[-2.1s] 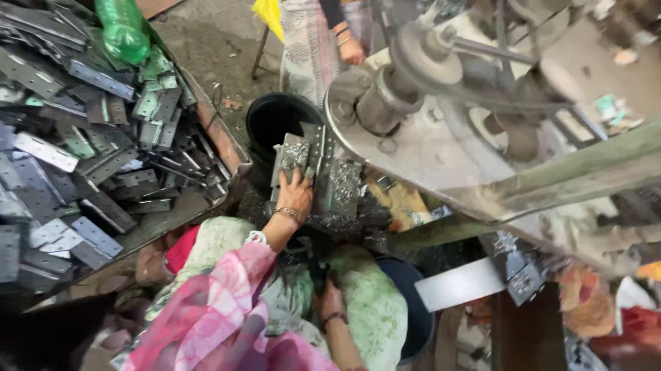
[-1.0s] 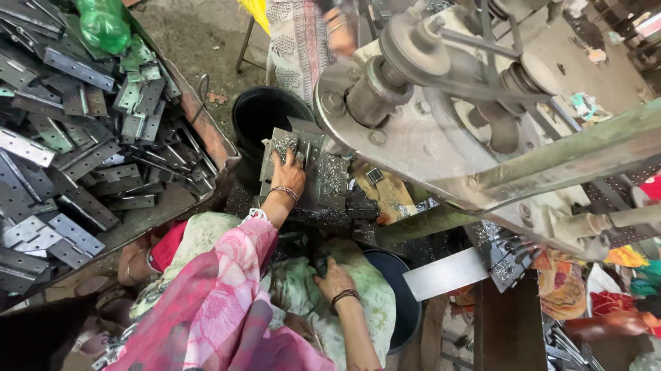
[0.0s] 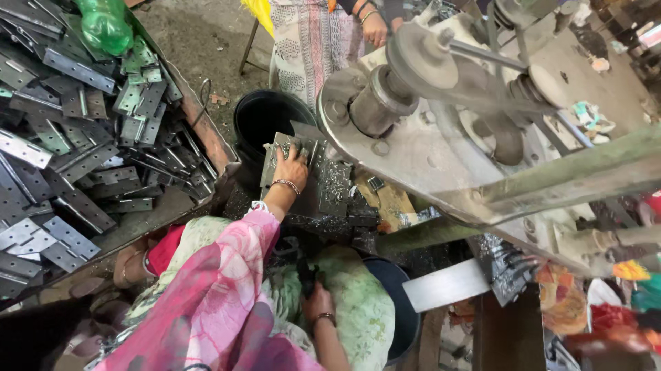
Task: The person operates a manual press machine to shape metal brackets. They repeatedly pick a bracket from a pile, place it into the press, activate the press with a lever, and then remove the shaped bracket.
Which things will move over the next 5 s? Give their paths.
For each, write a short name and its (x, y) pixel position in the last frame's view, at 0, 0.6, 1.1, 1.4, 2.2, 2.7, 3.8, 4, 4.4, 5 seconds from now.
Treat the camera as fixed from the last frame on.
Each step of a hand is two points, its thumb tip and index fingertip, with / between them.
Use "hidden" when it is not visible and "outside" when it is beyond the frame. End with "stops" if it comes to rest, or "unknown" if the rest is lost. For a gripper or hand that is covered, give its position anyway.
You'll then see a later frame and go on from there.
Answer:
metal lever with dark grip: (307, 279) (317, 271) (316, 271) (333, 300) (317, 290) (308, 284) (315, 276) (316, 276) (306, 277) (305, 277)
steel hinge bracket: (309, 155) (305, 169) (300, 203) (300, 201) (304, 196) (302, 187) (303, 176) (305, 168) (305, 165) (308, 158)
left hand: (305, 171)/(304, 163) (299, 185)/(299, 177) (286, 225)/(289, 215) (292, 202)/(296, 191) (297, 216)/(297, 201) (303, 208)/(297, 200) (299, 193)/(297, 186) (301, 183)/(299, 176) (298, 196)/(297, 186) (301, 187)/(299, 180)
right hand: (304, 291)/(315, 281) (309, 285)/(325, 270) (310, 281)/(325, 269) (332, 234)/(342, 221) (307, 234)/(311, 214) (304, 293)/(317, 277) (310, 288)/(324, 270) (308, 287)/(324, 269) (302, 289)/(317, 269) (298, 291)/(314, 271)

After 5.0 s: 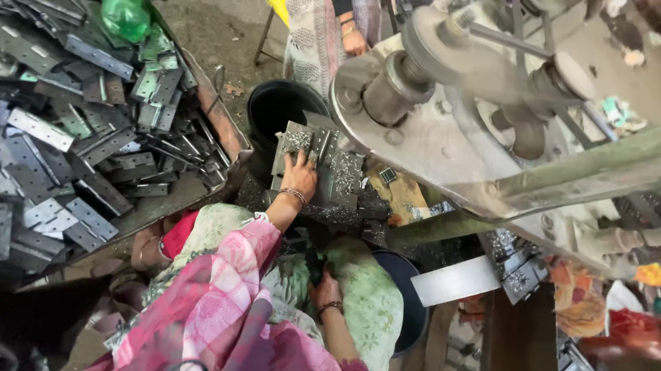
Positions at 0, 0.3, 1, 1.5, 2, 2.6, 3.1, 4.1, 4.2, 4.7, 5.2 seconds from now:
metal lever with dark grip: (314, 267) (327, 265) (341, 259) (335, 257) (327, 259) (326, 261) (327, 263) (317, 269) (314, 269) (322, 268) (323, 266)
steel hinge bracket: (320, 148) (319, 146) (319, 146) (319, 146) (319, 146) (319, 146) (322, 146) (318, 132) (319, 131) hidden hidden
steel hinge bracket: (88, 226) (88, 226) (85, 209) (149, 184) (318, 182) (314, 185) (315, 182) (310, 168) (311, 167) (315, 153) (317, 150)
left hand: (313, 177)/(311, 171) (305, 185)/(307, 173) (137, 222)/(143, 217) (165, 190)/(174, 176) (293, 191)/(315, 180) (310, 212)/(318, 193) (318, 198)/(319, 183) (308, 184)/(307, 177) (308, 185)/(307, 177) (315, 172)/(312, 167) (316, 167)/(314, 161)
right hand: (307, 281)/(323, 262) (321, 275)/(335, 254) (335, 267)/(347, 256) (329, 269)/(342, 256) (321, 271)/(338, 254) (319, 272)/(335, 257) (320, 278)/(336, 258) (307, 281)/(320, 269) (306, 282)/(318, 268) (317, 281)/(331, 265) (317, 279)/(332, 264)

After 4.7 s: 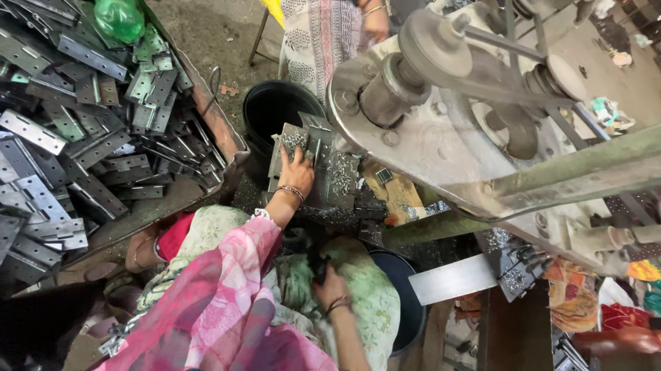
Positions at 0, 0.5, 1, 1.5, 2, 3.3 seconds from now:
metal lever with dark grip: (319, 269) (320, 267) (311, 270) (323, 262) (333, 253) (320, 266)
steel hinge bracket: (312, 155) (314, 151) (318, 145) (312, 168) (304, 198) (311, 174)
left hand: (312, 173)/(308, 168) (313, 168)/(310, 162) (312, 163)/(312, 158) (309, 192)/(307, 179) (302, 222)/(305, 205) (311, 199)/(307, 192)
right hand: (314, 282)/(328, 266) (314, 281)/(329, 265) (306, 286)/(321, 266) (317, 275)/(333, 261) (325, 262)/(343, 241) (315, 280)/(332, 258)

